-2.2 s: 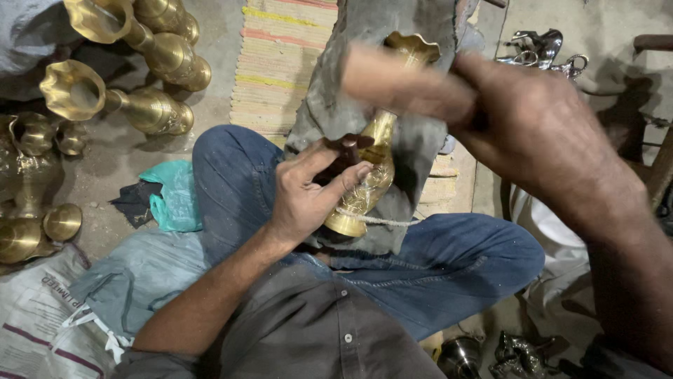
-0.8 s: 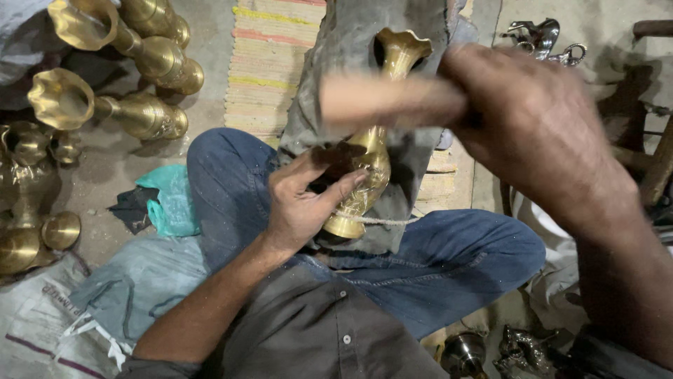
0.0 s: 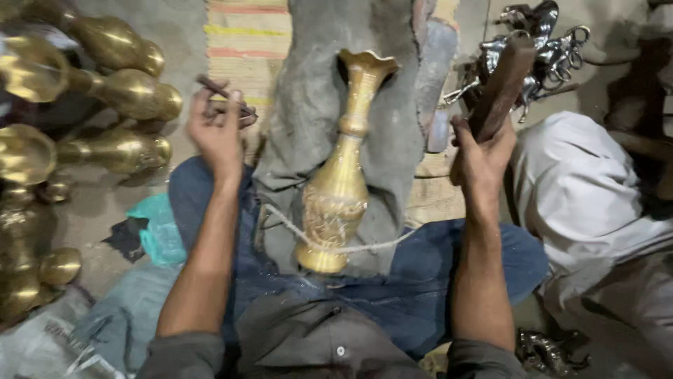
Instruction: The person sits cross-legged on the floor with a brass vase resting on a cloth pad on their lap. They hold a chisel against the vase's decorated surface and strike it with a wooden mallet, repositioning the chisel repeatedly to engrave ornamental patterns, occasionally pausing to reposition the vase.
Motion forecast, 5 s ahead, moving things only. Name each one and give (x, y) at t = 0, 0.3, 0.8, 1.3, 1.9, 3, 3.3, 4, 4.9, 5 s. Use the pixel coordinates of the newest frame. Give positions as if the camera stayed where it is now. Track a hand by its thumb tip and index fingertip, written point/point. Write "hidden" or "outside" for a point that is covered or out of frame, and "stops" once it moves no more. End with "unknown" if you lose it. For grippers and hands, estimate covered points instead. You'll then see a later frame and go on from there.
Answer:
wooden mallet: (492, 105) (470, 90) (471, 134) (365, 205) (347, 200) (392, 194) (437, 133) (452, 180) (456, 150) (445, 187)
metal chisel: (225, 95) (265, 93) (263, 104) (225, 123) (232, 131) (247, 187) (342, 216) (351, 208) stops
engraved brass vase: (343, 166) (343, 166) (343, 166) (328, 178) (313, 193) (340, 179) (349, 206) stops
left hand: (241, 88)/(230, 92) (276, 95)/(273, 87) (278, 103)/(278, 93) (234, 111)/(231, 101) (242, 132)/(241, 122) (267, 192)/(258, 171) (350, 238)/(340, 202) (352, 228)/(346, 201) (358, 228)/(355, 203) (358, 226)/(355, 202)
right hand: (456, 120)/(471, 108) (438, 108)/(445, 108) (436, 143)/(450, 143) (331, 227)/(360, 190) (303, 241)/(357, 185) (365, 227)/(385, 182) (415, 177)/(446, 135) (447, 185)/(451, 164) (451, 197)/(458, 190) (451, 191)/(462, 184)

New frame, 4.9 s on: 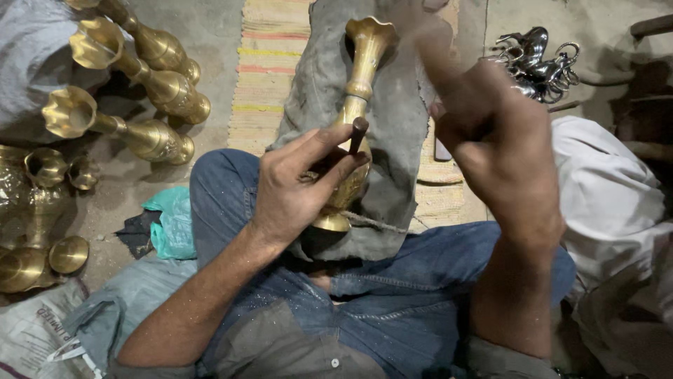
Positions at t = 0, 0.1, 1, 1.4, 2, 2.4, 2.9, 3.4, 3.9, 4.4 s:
wooden mallet: (450, 74) (443, 116) (435, 111) (435, 93) (444, 88) (429, 103) (453, 73) (424, 110) (450, 75) (436, 90)
metal chisel: (356, 139) (356, 144) (359, 140) (360, 135) (361, 136) (360, 136) (362, 137) (358, 141) (336, 128) (360, 139)
left hand: (360, 164)/(357, 131) (360, 164)/(357, 132) (361, 164)/(357, 126) (362, 165)/(360, 130) (358, 166)/(357, 132) (358, 164)/(357, 132) (361, 168)/(363, 131) (358, 165)/(363, 133) (346, 157)/(337, 123) (361, 167)/(355, 131)
right hand: (450, 127)/(456, 115) (450, 124)/(459, 105) (445, 126)/(455, 109) (436, 122)/(436, 111) (427, 107)/(447, 102) (431, 109)/(447, 98) (413, 115)/(436, 101) (429, 116)/(442, 105) (429, 101)/(460, 84) (446, 106)/(457, 84)

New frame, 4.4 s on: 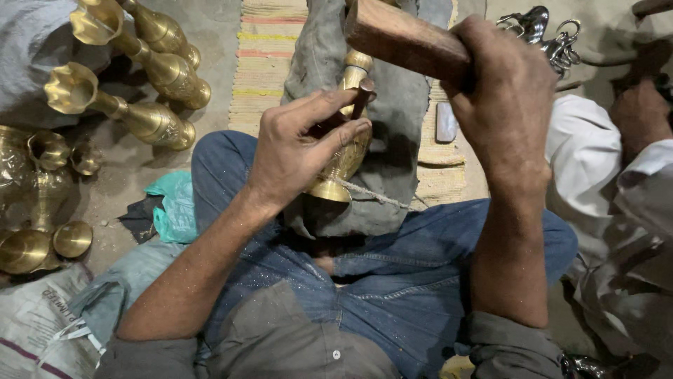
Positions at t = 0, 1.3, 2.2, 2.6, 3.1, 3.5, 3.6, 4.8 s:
wooden mallet: (436, 53) (446, 47) (421, 28) (429, 63) (421, 39) (427, 30) (442, 12) (475, 14)
metal chisel: (361, 102) (287, 80) (347, 102) (347, 108) (349, 101) stops
left hand: (362, 131)/(356, 95) (308, 93)/(300, 59) (350, 134)/(347, 99) (352, 134)/(350, 94) (352, 133)/(346, 96) (349, 132)/(347, 94) stops
right hand: (446, 70)/(458, 44) (449, 63)/(467, 47) (422, 43)/(431, 16) (418, 65)/(435, 43) (410, 54)/(421, 36) (417, 46)/(439, 32) (415, 53)/(428, 5) (419, 33)/(444, 28)

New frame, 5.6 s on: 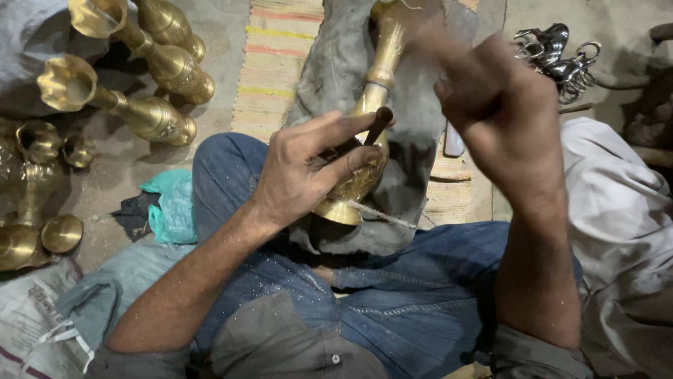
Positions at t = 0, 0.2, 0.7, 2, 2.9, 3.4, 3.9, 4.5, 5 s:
wooden mallet: (468, 72) (453, 75) (409, 105) (449, 99) (481, 97) (467, 122) (463, 117) (484, 99) (459, 115)
metal chisel: (376, 127) (374, 128) (313, 86) (391, 138) (392, 133) (392, 138) (391, 138) (395, 130) (389, 134)
engraved brass vase: (369, 111) (369, 111) (371, 127) (368, 116) stops
left hand: (369, 161)/(376, 123) (367, 161)/(374, 123) (322, 88)/(319, 62) (388, 166)/(392, 129) (388, 164)/(399, 129) (387, 165)/(398, 131) (387, 161)/(402, 128) (387, 162)/(398, 131) (386, 159)/(397, 130)
right hand: (438, 82)/(460, 77) (461, 91)/(475, 80) (389, 156)/(405, 107) (442, 118)/(456, 77) (460, 129)/(486, 121) (472, 138)/(486, 116) (470, 117)/(482, 113) (479, 140)/(476, 98) (469, 127)/(483, 121)

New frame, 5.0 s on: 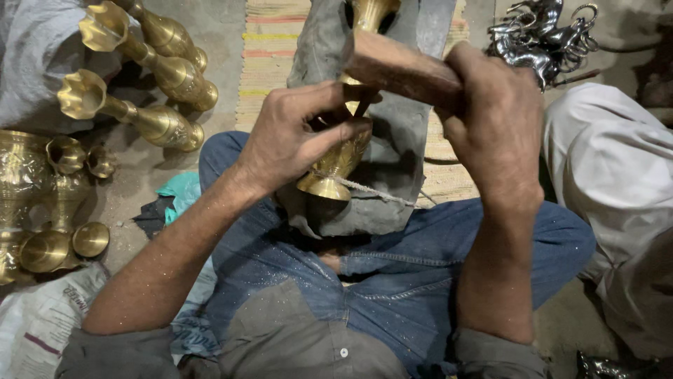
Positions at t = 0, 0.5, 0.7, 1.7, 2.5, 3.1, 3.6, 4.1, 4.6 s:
wooden mallet: (433, 81) (433, 78) (435, 79) (442, 64) (433, 73) (462, 56) (458, 50) (473, 44) (463, 55)
left hand: (364, 129)/(371, 100) (361, 130)/(370, 94) (360, 127)/(371, 89) (358, 126)/(364, 93) (355, 122)/(363, 85) (356, 125)/(360, 91) (353, 130)/(363, 96) (355, 122)/(361, 87) (355, 127)/(362, 96)
right hand: (446, 92)/(456, 83) (438, 84)/(452, 70) (448, 82)/(453, 72) (448, 78)/(452, 72) (433, 87)/(447, 74) (433, 81)/(458, 83) (423, 90)/(442, 71) (426, 78)/(446, 76) (437, 91)/(443, 78)

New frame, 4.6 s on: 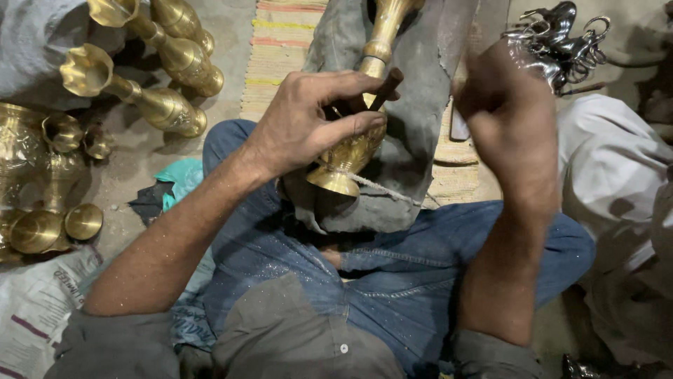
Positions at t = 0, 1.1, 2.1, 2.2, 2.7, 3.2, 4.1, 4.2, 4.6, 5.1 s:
wooden mallet: (489, 58) (465, 72) (453, 18) outside (436, 53) (440, 70) (444, 68) (510, 4) (464, 47) (491, 34)
metal chisel: (384, 93) (381, 91) (341, 73) (358, 86) (370, 95) (368, 103) (371, 97) (377, 92) stops
left hand: (376, 123)/(386, 92) (371, 118)/(380, 85) (348, 107)/(353, 63) (356, 121)/(361, 83) (365, 129)/(373, 97) (363, 122)/(376, 86) (369, 120)/(383, 82) (368, 122)/(382, 84) (370, 120)/(383, 86) (367, 116)/(382, 81)
right hand: (459, 93)/(466, 80) (470, 86)/(481, 80) (459, 47)/(477, 29) (447, 28)/(473, 13) (428, 60)/(450, 40) (449, 70)/(458, 53) (456, 59)/(463, 52) (436, 57)/(451, 54) (445, 61)/(462, 51) (438, 48)/(466, 43)

